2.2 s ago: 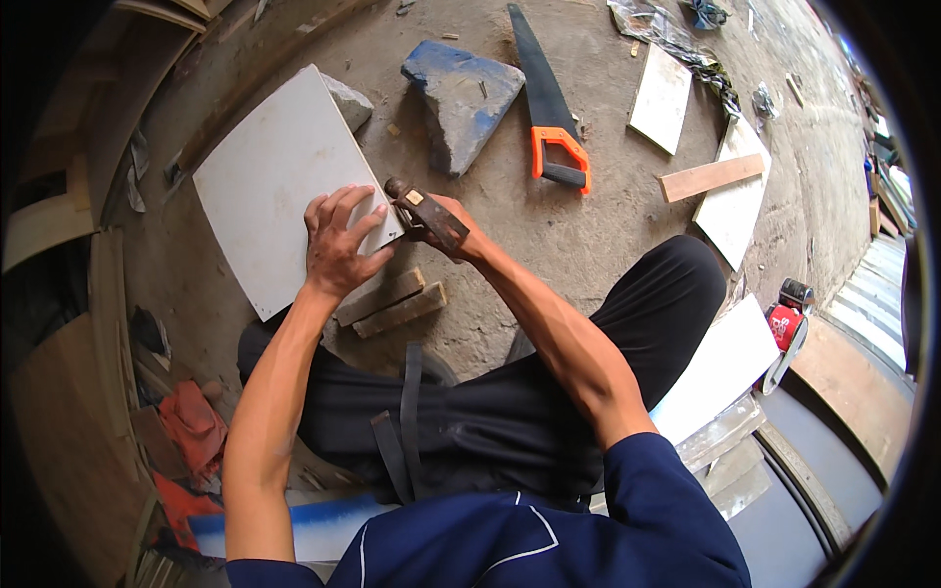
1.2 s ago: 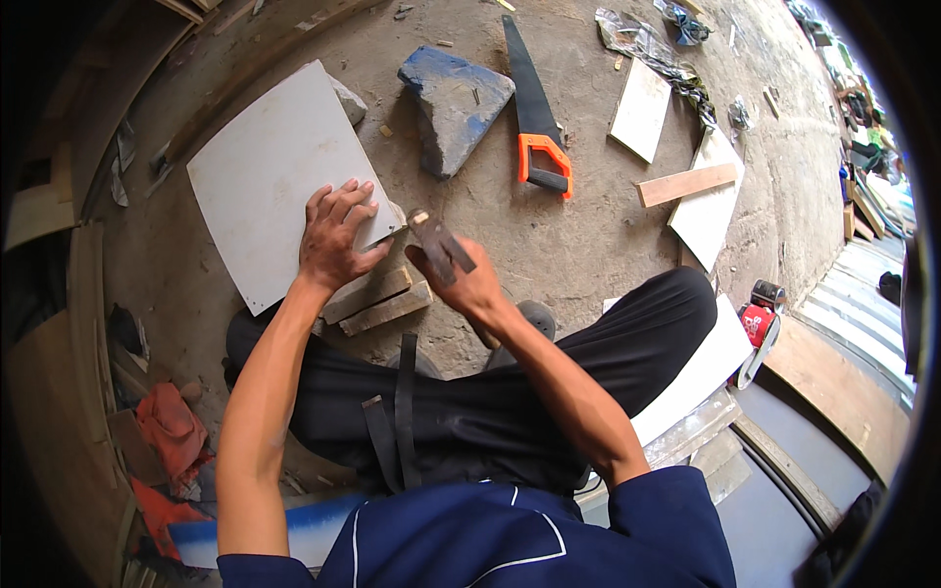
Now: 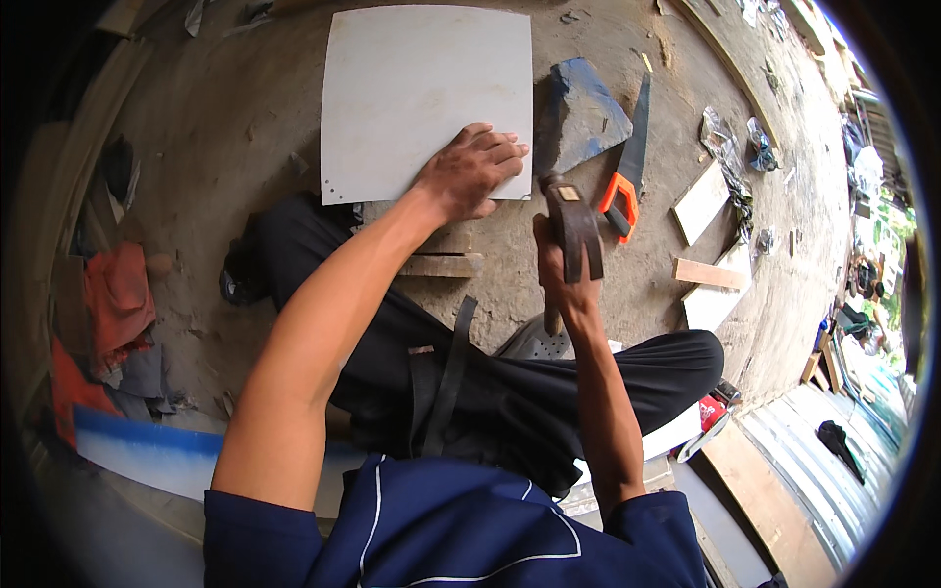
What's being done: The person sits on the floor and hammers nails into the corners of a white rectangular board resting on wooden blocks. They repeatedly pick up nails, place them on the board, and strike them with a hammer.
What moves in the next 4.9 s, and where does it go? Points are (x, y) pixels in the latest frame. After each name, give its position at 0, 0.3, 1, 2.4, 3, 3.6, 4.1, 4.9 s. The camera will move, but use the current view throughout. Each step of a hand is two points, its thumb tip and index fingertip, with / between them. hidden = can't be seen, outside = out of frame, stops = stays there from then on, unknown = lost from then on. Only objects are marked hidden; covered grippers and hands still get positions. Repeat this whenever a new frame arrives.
claw hammer with wooden handle: (568, 250) (567, 247) (560, 250) (534, 257) (472, 245) (488, 236) (503, 226) (583, 253)
left hand: (492, 200)/(516, 169) (492, 200)/(518, 171) (494, 198)/(518, 170) (481, 198)/(509, 159) (450, 206)/(491, 131) (454, 206)/(502, 135) (451, 203)/(501, 135) (463, 207)/(501, 133)
right hand: (538, 224)/(542, 231) (548, 227)/(552, 232) (539, 236)/(546, 237) (513, 239)/(527, 235) (454, 261)/(480, 249) (487, 245)/(503, 240) (490, 240)/(512, 233) (566, 222)/(563, 241)

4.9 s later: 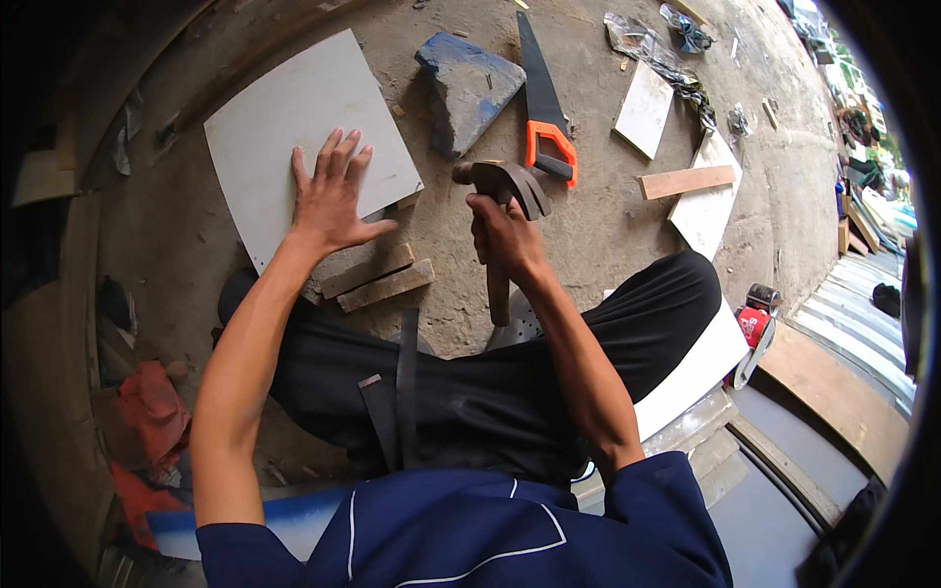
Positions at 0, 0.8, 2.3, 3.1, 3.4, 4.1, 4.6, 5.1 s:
claw hammer with wooden handle: (497, 218) (434, 188) (514, 220) stops
left hand: (380, 224)/(376, 144) (391, 207)/(404, 153) (411, 203)/(393, 193) (375, 196)/(367, 193) (375, 198)/(367, 195) (372, 201)/(366, 199) (368, 199)/(363, 196) (371, 205)/(369, 206)
right hand: (469, 196)/(477, 215) (396, 201)/(399, 166) (412, 223)/(404, 181) (408, 205)/(401, 175) (411, 202)/(401, 173) (409, 211)/(393, 169) (404, 208)/(398, 160) (397, 198)/(404, 166)

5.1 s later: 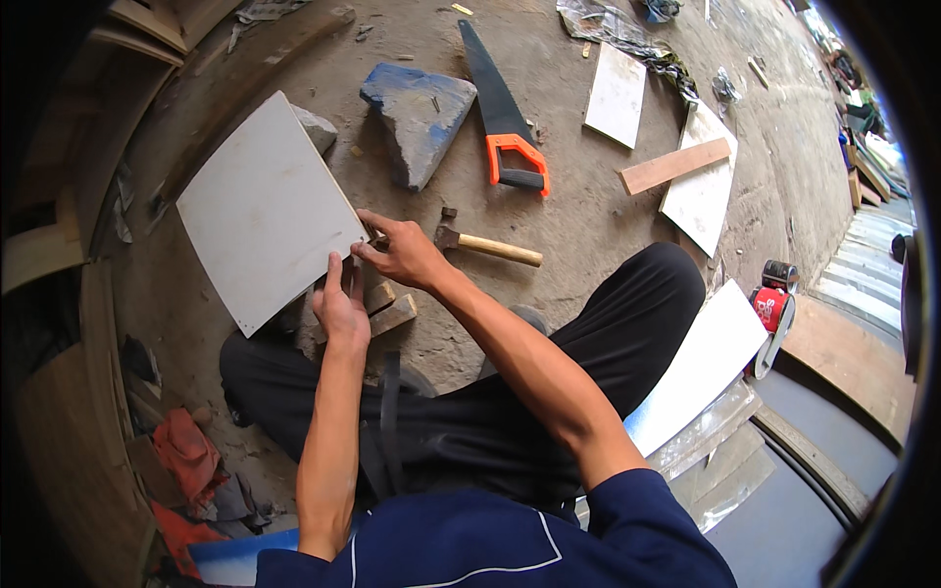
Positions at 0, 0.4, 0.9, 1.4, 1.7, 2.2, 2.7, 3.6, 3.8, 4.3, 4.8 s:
claw hammer with wooden handle: (482, 244) (482, 244) (482, 244) (482, 244) (485, 245) (479, 244) (479, 244) (486, 244) (487, 242) (453, 239) (419, 270)
left hand: (334, 258)/(335, 257) (326, 213)/(302, 196) (335, 218)/(314, 191) (335, 217)/(316, 191) (333, 221)/(318, 189) (336, 223)/(320, 189) (338, 222)/(321, 187) (346, 218)/(327, 184) stops
right hand: (353, 249)/(358, 214) (356, 247)/(360, 211) (356, 251)/(368, 219) (413, 242)/(424, 210) (473, 254)/(483, 234) (375, 253)/(356, 212) (379, 244)/(366, 218) (489, 243)/(491, 232) (486, 245)/(488, 236) (438, 242)/(458, 256) (409, 272)/(416, 263)

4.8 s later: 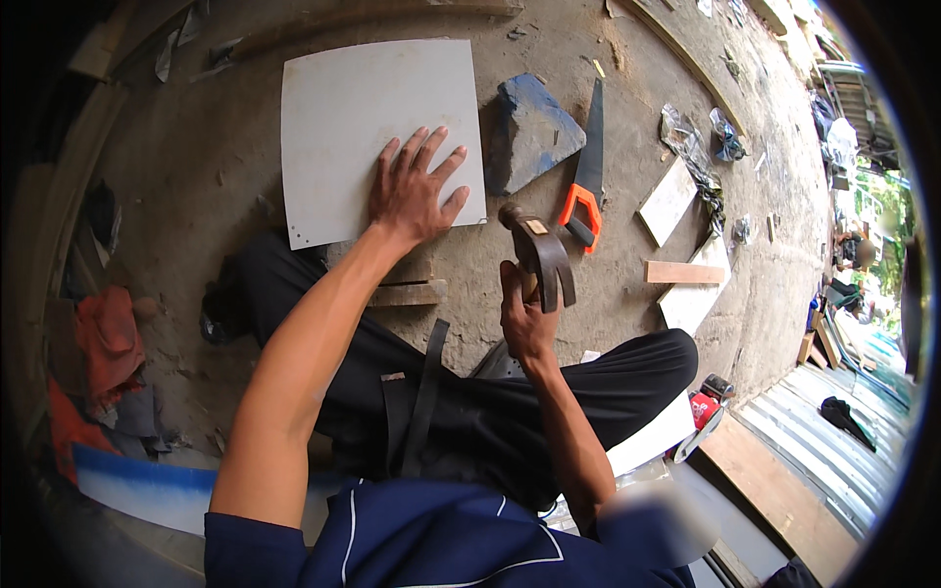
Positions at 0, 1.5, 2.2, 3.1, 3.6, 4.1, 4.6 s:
claw hammer with wooden handle: (535, 273) (522, 270) (511, 270) (523, 266) (514, 258) (537, 234) (537, 270)
right hand: (504, 268)/(509, 263) (494, 268)/(501, 259) (492, 267)/(500, 256) (496, 263)/(505, 248) (491, 257)/(499, 255) (514, 240)/(524, 238) (510, 253)/(511, 252)

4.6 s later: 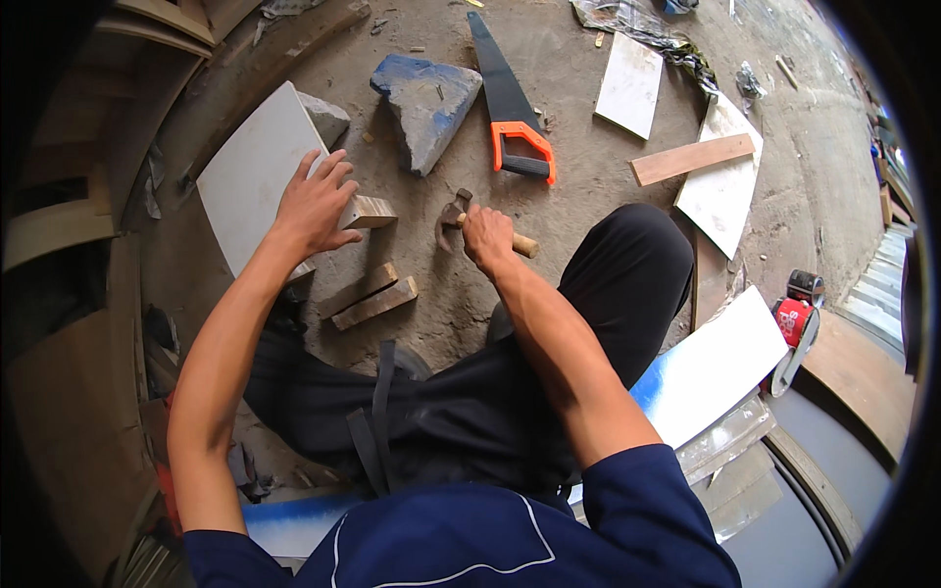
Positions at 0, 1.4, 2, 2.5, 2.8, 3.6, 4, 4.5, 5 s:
claw hammer with wooden handle: (482, 229) (432, 232) stops
small metal nail: hidden hidden hidden hidden hidden (457, 87) (432, 78) (402, 155) (376, 196)
left hand: (355, 233)/(348, 188) (332, 222)/(340, 220) (336, 220)/(343, 217) (343, 219)/(352, 216) (349, 223)/(357, 217) (333, 225)/(345, 211) (332, 224)/(344, 212) (347, 234)/(362, 237) (380, 211)/(373, 198)
right hand: (472, 222)/(475, 220) (368, 231)/(350, 200) (374, 228)/(354, 197) (454, 95)/(460, 92) (455, 91)/(463, 92) (457, 87)/(466, 87) (428, 82)/(438, 82) (399, 157)/(398, 161) (387, 195)/(379, 184)

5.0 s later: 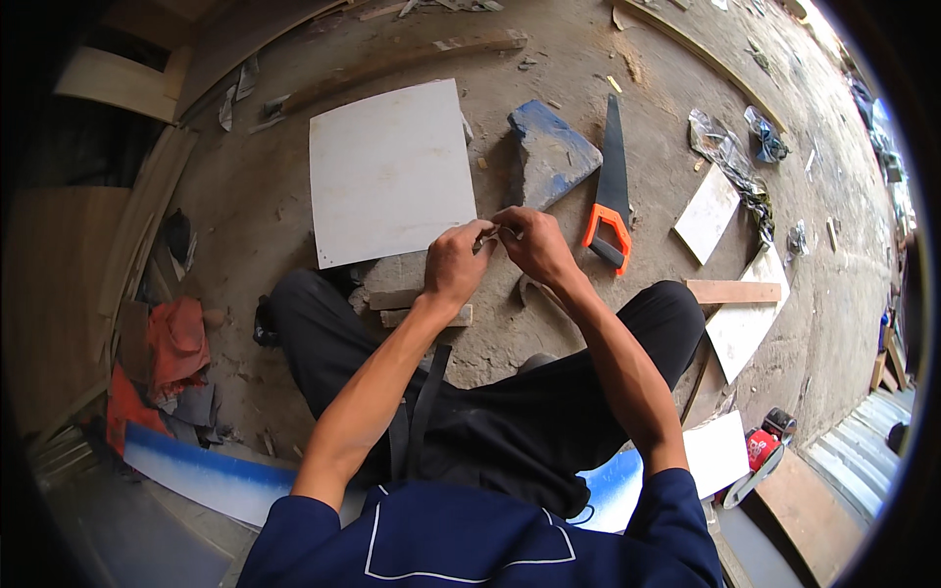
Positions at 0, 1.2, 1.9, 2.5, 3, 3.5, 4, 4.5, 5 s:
small metal nail: (493, 228) (451, 222) (452, 217) (453, 218) (457, 219) (452, 219) (453, 220) (458, 220) (462, 220)
left hand: (491, 242)/(490, 228) (455, 225)/(446, 212) (452, 224)/(448, 216) (455, 225)/(452, 216) (458, 224)/(455, 218) (454, 223)/(451, 217) (454, 225)/(452, 219) (458, 227)/(458, 219) (463, 226)/(462, 220)
right hand: (504, 232)/(498, 218) (542, 289)/(550, 286) stops

